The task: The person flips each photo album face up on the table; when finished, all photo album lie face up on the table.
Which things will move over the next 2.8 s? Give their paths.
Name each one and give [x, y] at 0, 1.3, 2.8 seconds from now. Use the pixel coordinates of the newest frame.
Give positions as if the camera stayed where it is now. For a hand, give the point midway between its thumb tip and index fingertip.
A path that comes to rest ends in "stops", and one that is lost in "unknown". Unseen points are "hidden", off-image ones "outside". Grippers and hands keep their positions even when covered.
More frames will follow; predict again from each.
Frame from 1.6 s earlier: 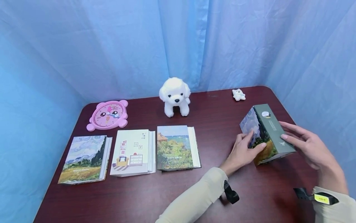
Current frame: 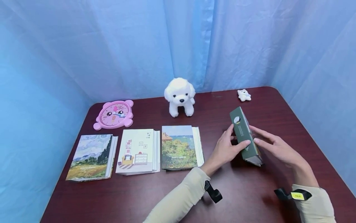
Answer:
green photo album with wheat field painting cover: [246, 136] [239, 144] [232, 146]
left hand: [243, 130] [227, 141] [219, 144]
right hand: [254, 134] [242, 141] [239, 144]

